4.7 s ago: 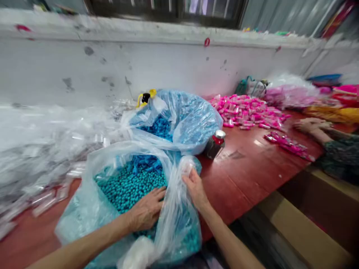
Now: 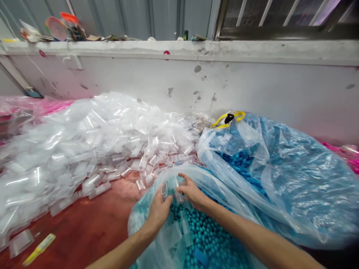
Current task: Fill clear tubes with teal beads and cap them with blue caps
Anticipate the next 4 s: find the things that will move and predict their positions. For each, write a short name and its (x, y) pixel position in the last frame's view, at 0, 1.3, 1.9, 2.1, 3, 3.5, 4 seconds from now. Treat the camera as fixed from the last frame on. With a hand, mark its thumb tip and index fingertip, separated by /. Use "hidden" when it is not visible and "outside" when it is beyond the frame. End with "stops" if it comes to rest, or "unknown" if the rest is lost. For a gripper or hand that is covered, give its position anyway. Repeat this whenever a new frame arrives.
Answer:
clear plastic tube: (179, 190) (187, 195) (187, 190) (190, 197) (194, 219) (193, 211) (186, 212)
left hand: (171, 194)/(169, 181) (179, 198)/(182, 197) (175, 196)/(182, 180) (184, 201)/(186, 199) (188, 229)/(189, 221) (186, 219)/(187, 215) unknown
right hand: (178, 190)/(177, 174) (197, 201)/(194, 199) (197, 197)/(195, 195) (197, 203)/(195, 202) (200, 218)/(201, 221) (201, 216)/(195, 215) (186, 226)/(189, 206)

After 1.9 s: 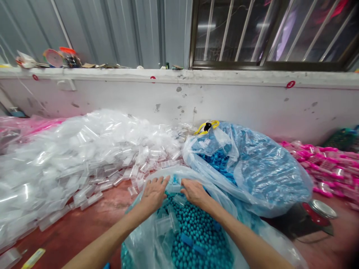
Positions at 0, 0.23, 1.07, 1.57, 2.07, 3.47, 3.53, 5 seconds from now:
clear plastic tube: (174, 188) (177, 194) (180, 209) (179, 204) (174, 206) (177, 203) (180, 200) hidden
left hand: (164, 194)/(170, 180) (172, 197)/(174, 196) (175, 218)/(176, 212) (172, 209)/(174, 207) unknown
right hand: (182, 192)/(180, 190) (182, 195)/(180, 195) (183, 205)/(183, 206) (185, 205)/(180, 206) (174, 216)/(176, 200) (179, 218)/(176, 196) (175, 240)/(171, 213) (187, 219)/(180, 214)

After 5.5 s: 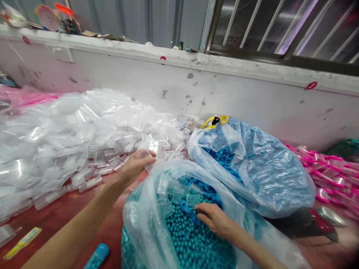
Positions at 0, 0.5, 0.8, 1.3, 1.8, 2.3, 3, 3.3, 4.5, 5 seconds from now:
clear plastic tube: (150, 152) (181, 192) (181, 193) (183, 200) (185, 199) (194, 219) (198, 231) (205, 232) (201, 264) (190, 243)
left hand: (157, 161)/(156, 158) (179, 178)/(182, 181) (183, 181)/(182, 183) (187, 194)/(183, 178) (177, 195)/(180, 192) (191, 226)/(192, 209) (212, 231)/(203, 237) (210, 233)/(206, 233) (210, 261)/(203, 256) (193, 237)/(193, 234)
right hand: (199, 217)/(194, 213) (186, 197)/(187, 188) (182, 195)/(183, 196) (186, 203)/(188, 203) (187, 199)/(190, 200) (203, 228)/(201, 226) (204, 202)/(203, 205) (208, 203)/(207, 208) (207, 230)/(204, 235) (198, 226)/(200, 228)

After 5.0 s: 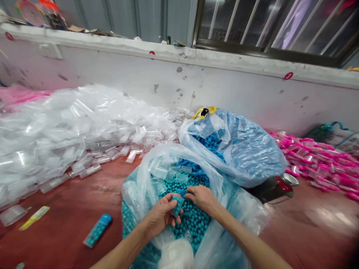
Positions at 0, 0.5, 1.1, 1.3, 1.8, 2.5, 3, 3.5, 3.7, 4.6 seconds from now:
clear plastic tube: (177, 205) (179, 206) (183, 209) (183, 208) (182, 206) (179, 210) (179, 214) (181, 208) (181, 209) (115, 187)
blue tube cap: (181, 192) (186, 189) (189, 201) (188, 202) (185, 200) (183, 201) (182, 206) (184, 200) (183, 199) (119, 181)
left hand: (179, 200)/(180, 200) (183, 200)/(181, 201) (190, 210)/(186, 200) (189, 209)/(186, 196) (187, 203)/(184, 194) (185, 204)/(182, 194) (187, 206)/(184, 202) (186, 204)/(183, 192) (187, 203)/(186, 193) (117, 179)/(113, 175)
right hand: (185, 196)/(188, 199) (191, 193)/(190, 196) (190, 193)/(195, 209) (188, 195)/(192, 210) (188, 197)/(190, 208) (189, 203)/(185, 203) (190, 213)/(187, 216) (182, 218)/(181, 192) (176, 228)/(181, 191) (187, 177)/(183, 168)

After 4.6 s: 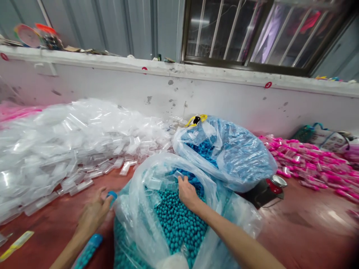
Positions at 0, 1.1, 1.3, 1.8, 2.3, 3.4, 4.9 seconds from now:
blue tube cap: (112, 195) (101, 198) stops
clear plastic tube: (178, 176) (179, 199) (178, 216) (178, 203) (176, 208) (173, 217) (167, 214)
left hand: (110, 194)/(105, 189) (170, 209)/(178, 199) (176, 224)/(180, 214) (179, 206)/(179, 206) (181, 206)/(178, 203) (178, 211)/(176, 213) (169, 206)/(169, 208)
right hand: (182, 186)/(178, 177) (181, 206)/(176, 204) (180, 217)/(174, 219) (181, 190)/(180, 190) (184, 185)/(181, 180) (179, 217)/(177, 209) (183, 201)/(182, 206)

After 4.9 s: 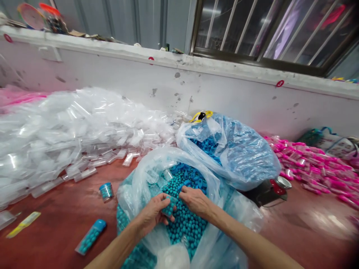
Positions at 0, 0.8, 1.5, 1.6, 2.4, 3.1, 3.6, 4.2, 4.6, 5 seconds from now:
clear plastic tube: (169, 206) (167, 208) (163, 206) (165, 207) (174, 213) (174, 211) (175, 208) (177, 206) (129, 208) (109, 208)
blue tube cap: hidden (180, 191) (178, 201) (178, 200) (177, 203) (179, 203) (179, 200) (177, 195) (135, 201) (99, 210)
left hand: (173, 199)/(172, 201) (172, 199)/(170, 201) (168, 198)/(166, 200) (169, 200)/(167, 200) (177, 206)/(178, 199) (180, 204)/(178, 197) (179, 203)/(178, 193) (182, 198)/(181, 191) (136, 204)/(138, 195) (157, 191)/(166, 186)
right hand: (185, 196)/(184, 200) (187, 190)/(183, 189) (178, 207)/(178, 208) (180, 204)/(178, 202) (183, 205)/(175, 204) (186, 207)/(181, 203) (177, 214)/(177, 191) (169, 217)/(175, 187) (170, 220)/(167, 203) (186, 186)/(181, 183)

